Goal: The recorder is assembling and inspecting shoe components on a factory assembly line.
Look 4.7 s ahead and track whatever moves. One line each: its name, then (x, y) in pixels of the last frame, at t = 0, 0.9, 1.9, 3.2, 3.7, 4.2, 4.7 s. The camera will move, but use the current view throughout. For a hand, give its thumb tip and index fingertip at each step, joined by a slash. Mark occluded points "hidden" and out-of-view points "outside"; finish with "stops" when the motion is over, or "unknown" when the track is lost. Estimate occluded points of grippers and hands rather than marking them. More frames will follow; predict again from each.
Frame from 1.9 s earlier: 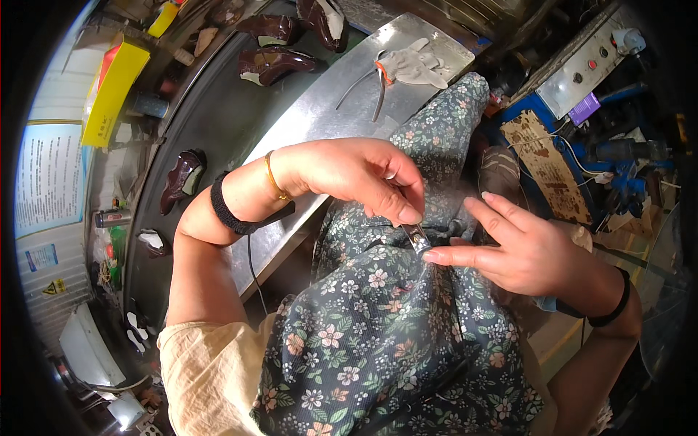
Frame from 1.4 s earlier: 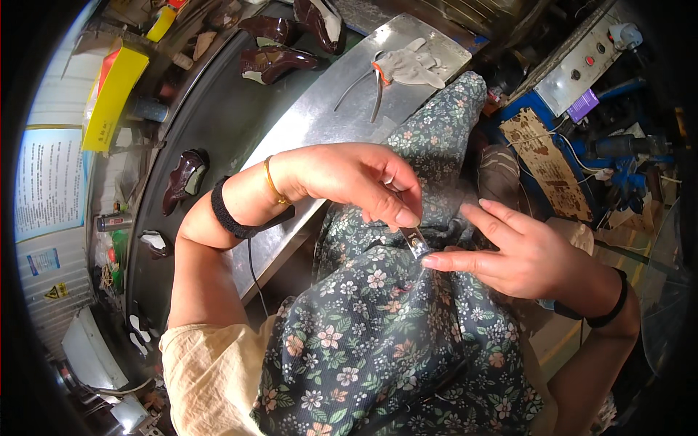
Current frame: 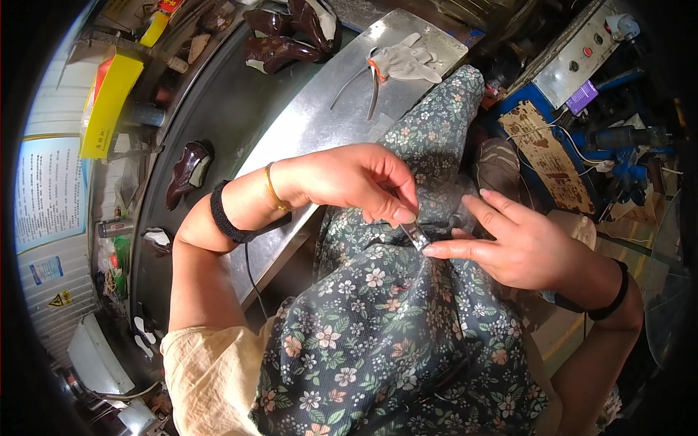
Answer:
metal nail clipper: (416, 234) (426, 203) (417, 193) (414, 197) stops
left hand: (406, 223)/(412, 218) (395, 198)/(424, 185) (405, 208)/(421, 183) (387, 204)/(407, 187) (389, 208)/(407, 190) (392, 212)/(408, 193) (398, 209)/(411, 193)
right hand: (477, 251)/(445, 238) (489, 222)/(455, 200) (483, 223)/(460, 185) (475, 229)/(455, 192) (472, 231)/(453, 195) (474, 232)/(456, 195) (476, 233)/(458, 196)

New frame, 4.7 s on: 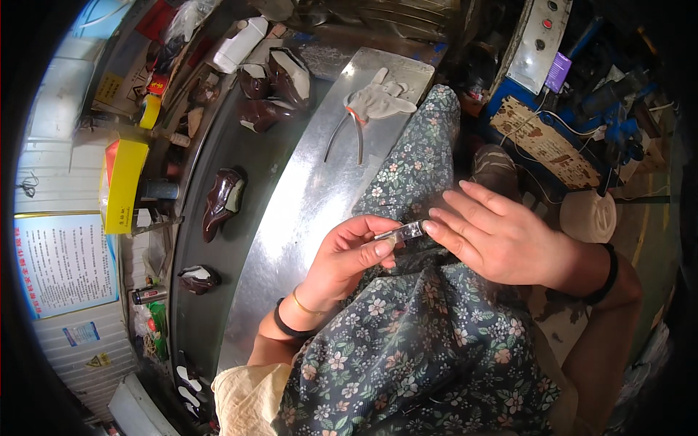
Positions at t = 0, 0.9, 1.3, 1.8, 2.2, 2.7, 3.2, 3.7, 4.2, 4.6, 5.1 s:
metal nail clipper: (404, 232) (407, 238) (399, 242) (404, 261) (406, 267) (407, 266) (412, 264) (380, 210) (403, 215) (352, 184) (347, 185)
left hand: (386, 246)/(397, 228) (384, 242)/(400, 229) (365, 227)/(394, 222) (376, 246)/(403, 239) (385, 258)/(403, 253) (385, 261)/(400, 253) (393, 258)/(406, 250) (351, 209)/(372, 201) (372, 220)/(395, 208) (344, 188)/(328, 173) (303, 80)/(287, 86)
right hand: (463, 249)/(437, 221) (461, 256)/(433, 228) (458, 256)/(419, 266) (465, 253)/(413, 272) (460, 264)/(413, 278) (461, 265)/(413, 275) (463, 262)/(420, 272) (463, 241)/(431, 219) (436, 219)/(439, 223) (444, 208)/(435, 207) (447, 186)/(443, 176)

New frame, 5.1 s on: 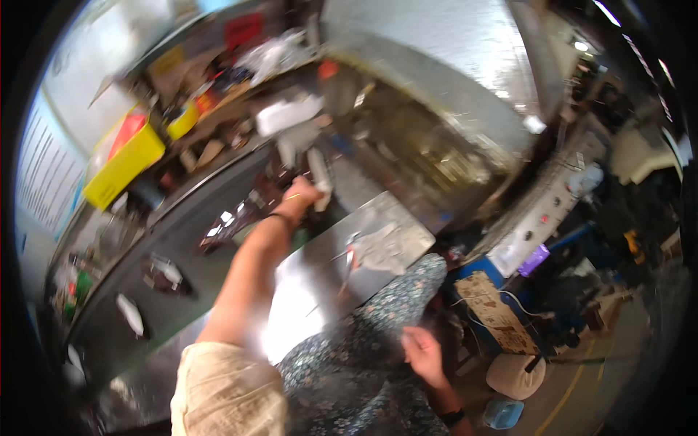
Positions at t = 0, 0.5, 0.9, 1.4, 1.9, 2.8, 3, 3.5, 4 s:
glossy brown shoe with white insole: (316, 178) (407, 334) (414, 366) (399, 366) (391, 343) (399, 347) (385, 335) (377, 329) (364, 329)
left hand: (320, 190)/(303, 186) (372, 374)/(366, 313) (411, 293)/(420, 304) (398, 336)/(393, 299) (396, 306)/(393, 286) (405, 309)/(403, 290) (373, 291)/(374, 294) (367, 316)/(353, 302) (358, 301)/(352, 297)
right hand: (404, 339)/(403, 330) (426, 292)/(436, 277) (418, 331)/(429, 319) (399, 324)/(398, 307) (418, 327)/(405, 326) (406, 340)/(414, 321) (396, 319)/(406, 306) (382, 320)/(401, 304) (373, 317)/(393, 298)

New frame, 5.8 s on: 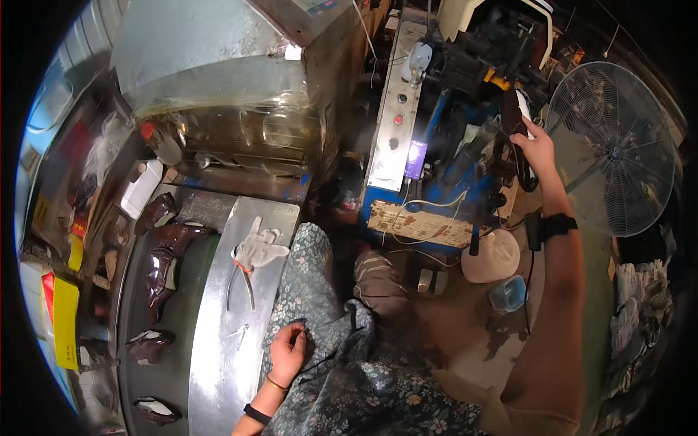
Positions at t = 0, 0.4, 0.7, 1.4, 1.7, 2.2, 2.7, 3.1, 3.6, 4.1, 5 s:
glossy brown shoe with white insole: (519, 136) (510, 128) (519, 127) (509, 93) (513, 108) stops
glossy brown shoe with white insole: (160, 283) (160, 283) (160, 283) (158, 278) (165, 274) (187, 296) (315, 325) (310, 331) (311, 325) (321, 326) (296, 323)
left hand: (302, 335)/(301, 328) (302, 329)/(300, 323) (304, 327)/(303, 321) (168, 293)/(149, 279) (173, 306)/(149, 295) (191, 332)/(210, 316) (286, 284)/(305, 281) (301, 263)/(322, 269) (311, 282)/(299, 259) (305, 294)/(294, 281) (282, 295)/(272, 299)
right hand: (513, 139)/(521, 118) (497, 132)/(504, 114) (498, 143)/(509, 121) (516, 108)/(513, 94) (447, 223)/(439, 211) (333, 259)/(325, 242) (325, 302)/(321, 272) (322, 303)/(315, 281) (318, 292)/(317, 264) (326, 291)/(322, 307) (296, 311)/(311, 283)

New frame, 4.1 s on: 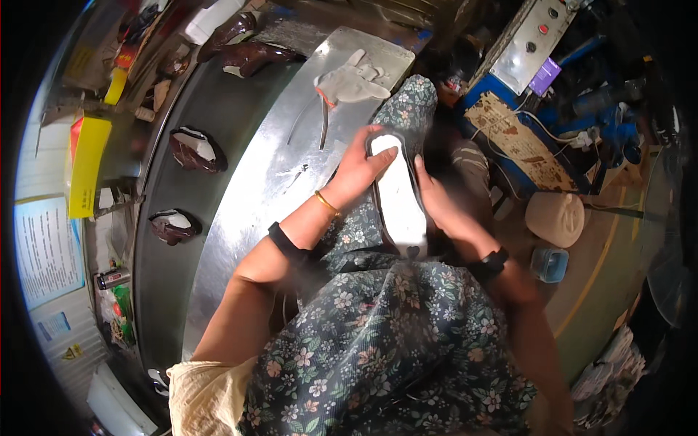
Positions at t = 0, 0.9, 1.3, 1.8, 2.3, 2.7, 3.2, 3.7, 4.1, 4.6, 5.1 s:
glossy brown shoe with white insole: hidden hidden hidden hidden hidden hidden (660, 123) (401, 163) (412, 146) (394, 9) (394, 9)
glossy brown shoe with white insole: (398, 196) (371, 186) (378, 187) (379, 184) (399, 187) (355, 182) (266, 191) (266, 191) (263, 163) (271, 161) (657, 137)
left hand: (396, 151)/(386, 131) (368, 143)/(352, 144) (346, 159)/(347, 171) (378, 126)/(362, 134) (394, 212)/(378, 181) (323, 189)/(332, 170) (318, 236)/(320, 224) (388, 140)/(395, 127) (284, 183)/(246, 164) (259, 148)/(260, 139) (349, 195)/(350, 177)
right hand: (418, 159)/(401, 175) (376, 167)/(403, 142) (389, 164)/(407, 144) (393, 100)/(391, 101) (409, 94)/(391, 109) (498, 60)/(495, 56) (645, 143)/(660, 125) (476, 225)/(498, 138) (475, 142)/(444, 136) (318, 150)/(321, 100) (644, 135)/(659, 121)

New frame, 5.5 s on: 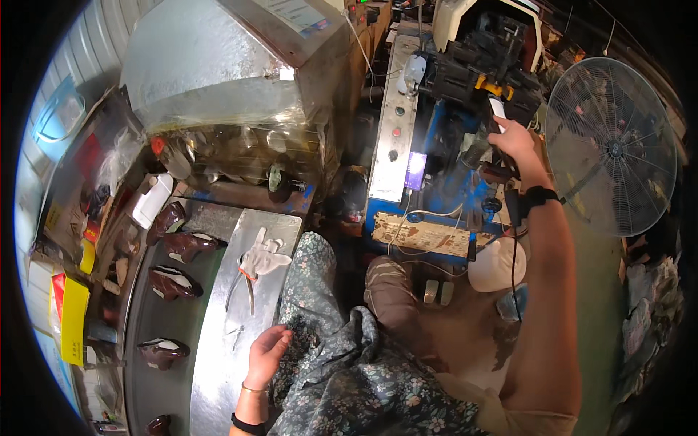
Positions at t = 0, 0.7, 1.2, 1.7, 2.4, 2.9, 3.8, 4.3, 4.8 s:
glossy brown shoe with white insole: (499, 136) (501, 112) (495, 120) stops
glossy brown shoe with white insole: (192, 245) (192, 245) (195, 247) (310, 335) (322, 322) (322, 322) (293, 332) (301, 327) (294, 327)
left hand: (287, 340)/(285, 329) (225, 261)/(214, 263) (204, 252)/(208, 253) (271, 286)/(292, 284) (302, 296)/(291, 277) (307, 288)/(303, 278) (284, 322)/(276, 315) (271, 297)/(280, 306) (283, 326)/(276, 314)
right hand: (492, 140)/(497, 118) (497, 124)/(500, 103) (437, 162)/(431, 149) (287, 318)/(283, 303) (335, 303)/(329, 303) (319, 304)/(330, 302) (297, 316)/(307, 295) (305, 315)/(314, 295) (302, 318)/(311, 296)

